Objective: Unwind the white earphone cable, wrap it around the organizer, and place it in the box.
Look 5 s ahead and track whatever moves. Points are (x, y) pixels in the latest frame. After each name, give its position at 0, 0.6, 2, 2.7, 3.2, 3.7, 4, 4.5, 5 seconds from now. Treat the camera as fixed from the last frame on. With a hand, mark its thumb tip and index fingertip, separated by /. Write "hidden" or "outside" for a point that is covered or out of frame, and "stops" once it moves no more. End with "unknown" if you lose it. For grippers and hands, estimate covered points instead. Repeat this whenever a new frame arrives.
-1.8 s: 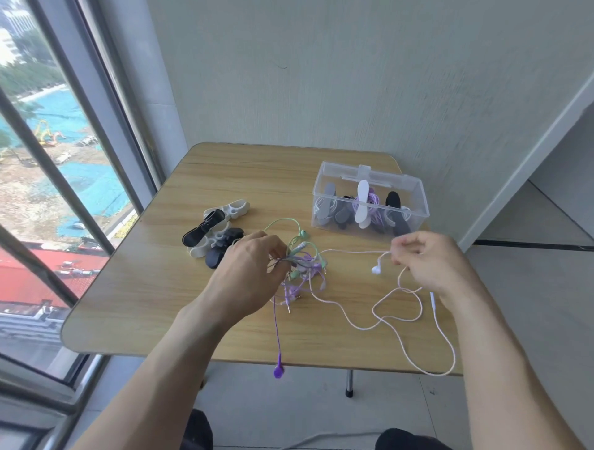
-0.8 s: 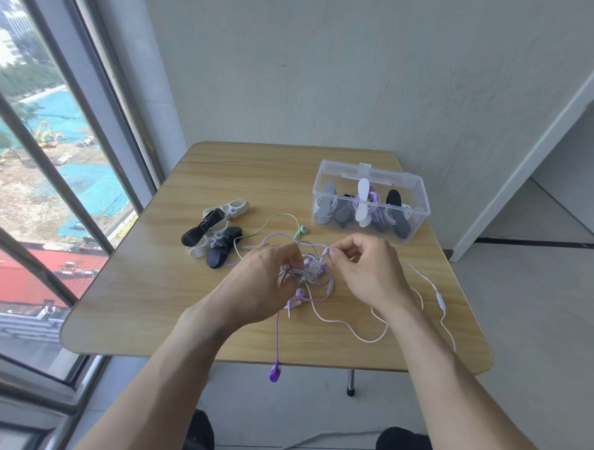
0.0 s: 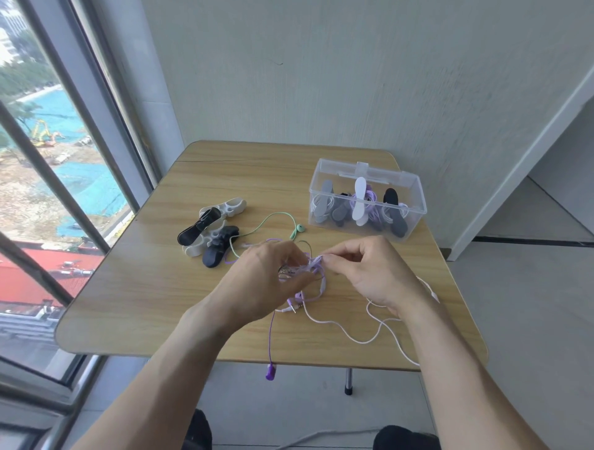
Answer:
white earphones: (369, 314) (368, 302) (392, 291) (368, 305) (381, 297) (406, 281) (418, 290) (403, 289) (403, 290)
tangle of purple and green earphones: (299, 276) (299, 277) (274, 263) (286, 265) (287, 264) (287, 254) stops
left hand: (317, 274)/(306, 265) (299, 263)/(298, 269) (271, 231)/(271, 233) (284, 234)/(258, 201) (291, 247)/(285, 264) (287, 241)/(280, 252) (289, 246)/(284, 255) (298, 249)/(277, 271) (303, 256)/(279, 281)
right hand: (323, 257)/(316, 260) (343, 225)/(338, 230) (301, 283)/(304, 278) (329, 248)/(331, 255) (339, 255)/(340, 243) (419, 219)/(416, 221) (344, 266)/(334, 245) (296, 267)/(291, 249) (301, 263)/(283, 231)

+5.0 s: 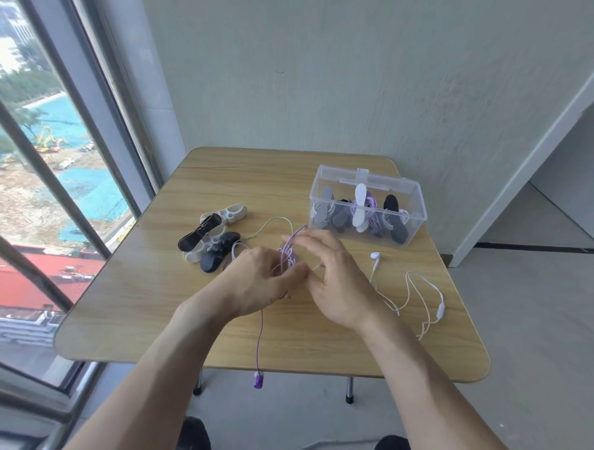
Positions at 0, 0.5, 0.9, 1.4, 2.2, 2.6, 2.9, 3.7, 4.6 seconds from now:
white earphones: (404, 297) (371, 307) (389, 304) (389, 311) (393, 297) (370, 322) (364, 321) (371, 318) (355, 300)
tangle of purple and green earphones: (287, 260) (281, 265) (280, 268) (279, 279) stops
left hand: (303, 263)/(279, 288) (270, 244)/(285, 240) (277, 245)/(276, 225) (314, 250)/(326, 267) (285, 226)/(296, 230) (292, 275)/(305, 288) (296, 297)/(295, 308) (283, 274)/(296, 285) (255, 265)/(261, 277)
right hand: (301, 269)/(283, 238) (364, 211)/(354, 220) (386, 219)/(384, 223) (344, 238)/(342, 243) (283, 288)/(282, 303) (306, 277)/(312, 295) (313, 274)/(322, 288) (270, 334)/(285, 357) (350, 260)/(363, 291)

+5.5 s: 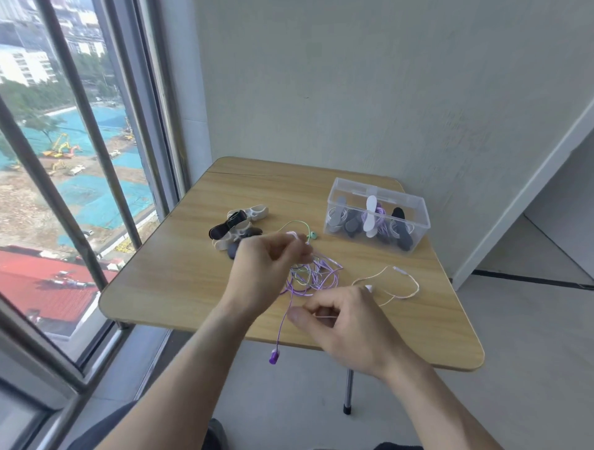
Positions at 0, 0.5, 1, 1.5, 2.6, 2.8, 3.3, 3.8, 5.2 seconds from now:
white earphones: (371, 283) (357, 288) (324, 271) (344, 286) (307, 276) (340, 291) (351, 250) (383, 283) (325, 259)
left hand: (293, 240)/(304, 248) (316, 270)/(307, 284) (270, 219)/(279, 227) (314, 248)/(326, 265) (295, 227)/(316, 238) (327, 253)/(333, 295) (258, 241)/(245, 255) (304, 252)/(305, 270) (321, 252)/(336, 245)
right hand: (292, 307)/(316, 331) (347, 254)/(354, 266) (328, 275)/(331, 301) (342, 259)/(345, 274) (309, 310)/(316, 334) (355, 262)/(352, 279) (393, 256)/(399, 257) (431, 264)/(448, 238) (315, 290)/(327, 310)

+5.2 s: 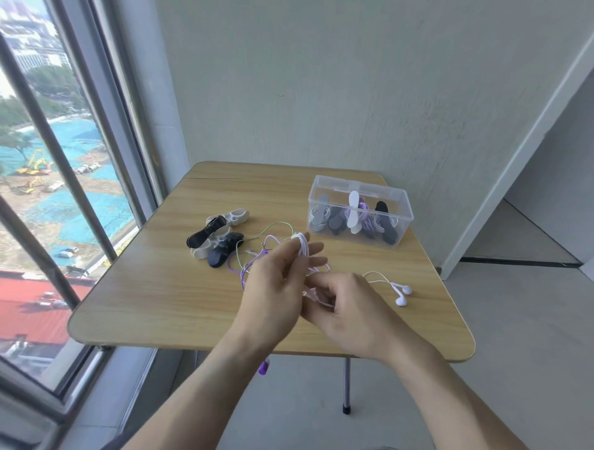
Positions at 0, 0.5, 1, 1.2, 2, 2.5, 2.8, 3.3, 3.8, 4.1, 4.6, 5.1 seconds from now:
white earphones: (306, 260) (344, 286) (295, 264) (258, 243) (322, 275) (286, 258) (278, 238) (318, 266) (290, 273) (292, 277) (294, 262) (296, 260)
left hand: (302, 253)/(317, 245) (338, 272)/(318, 307) (285, 240)/(273, 272) (250, 228)/(268, 225) (307, 258)/(291, 301) (273, 232)/(295, 232) (297, 250)/(299, 247) (318, 256)/(312, 303) (287, 267)/(297, 283) (270, 273)/(280, 281) (231, 235)/(233, 226) (199, 236)/(192, 227)
right hand: (298, 293)/(311, 313) (325, 292)/(344, 297) (335, 259)/(336, 270) (322, 270)/(323, 283) (330, 270)/(333, 275) (310, 276)/(303, 275) (300, 277)/(284, 276) (311, 271)/(307, 253) (287, 277)/(290, 271) (277, 277)/(278, 272) (302, 253)/(311, 251) (306, 249)/(313, 247)

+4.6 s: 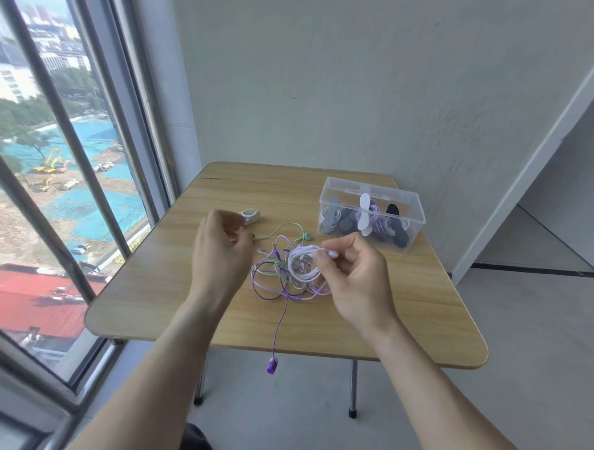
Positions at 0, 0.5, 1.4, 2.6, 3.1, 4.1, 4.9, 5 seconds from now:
white earphones: (305, 263) (308, 261) (332, 236) (326, 259) (339, 283) (317, 283) stops
black cable organizer: (215, 228) (212, 226) (299, 235) (300, 278) (311, 280) (301, 292) (308, 258) (310, 259)
left hand: (244, 234)/(245, 225) (212, 235)/(205, 226) (271, 232)/(295, 252) (307, 255)/(317, 266) (321, 278)/(324, 281) (318, 271)/(317, 286) (316, 256)/(326, 247) (319, 260)/(332, 253)
right hand: (314, 254)/(323, 252) (318, 250)/(325, 248) (344, 233)/(347, 222) (336, 247)/(322, 242) (342, 266)/(329, 265) (330, 270)/(312, 272) (313, 261)/(304, 275) (310, 260)/(299, 268)

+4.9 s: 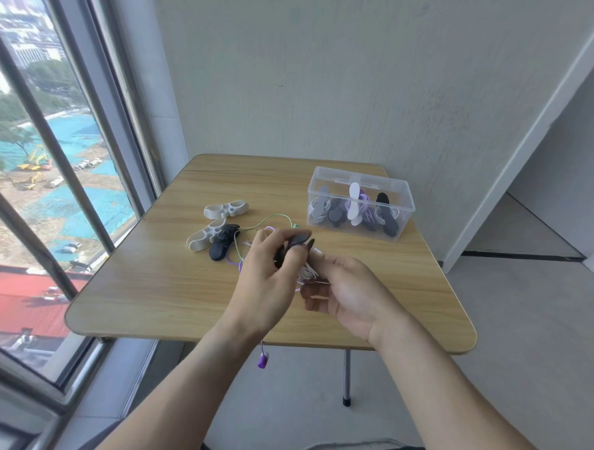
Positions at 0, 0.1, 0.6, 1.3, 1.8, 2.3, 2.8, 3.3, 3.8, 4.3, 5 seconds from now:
white earphones: (309, 271) (309, 273) (323, 260) (341, 244) (308, 254) (302, 255) (303, 264) (296, 267) (284, 255) (298, 282) (287, 262)
black cable organizer: (292, 248) (295, 249) (302, 259) (327, 252) (295, 260) (284, 262) (284, 268) (276, 273) (294, 256) (304, 277) (287, 254)
left hand: (302, 246)/(313, 236) (306, 250)/(319, 243) (308, 257)/(315, 265) (326, 265)/(318, 255) (292, 253)/(300, 249) (287, 259)/(287, 269) (290, 268)/(301, 273) (295, 271)/(296, 287) (282, 235)/(291, 266) (303, 246)/(303, 280) (272, 239)/(287, 254)
right hand: (300, 251)/(291, 265) (297, 251)/(286, 259) (290, 279)/(273, 280) (346, 246)/(338, 235) (312, 262)/(308, 248) (296, 263)/(298, 253) (306, 276)/(307, 263) (304, 269)/(294, 259) (298, 254)/(290, 242) (305, 238)/(288, 252) (307, 234)/(295, 237)

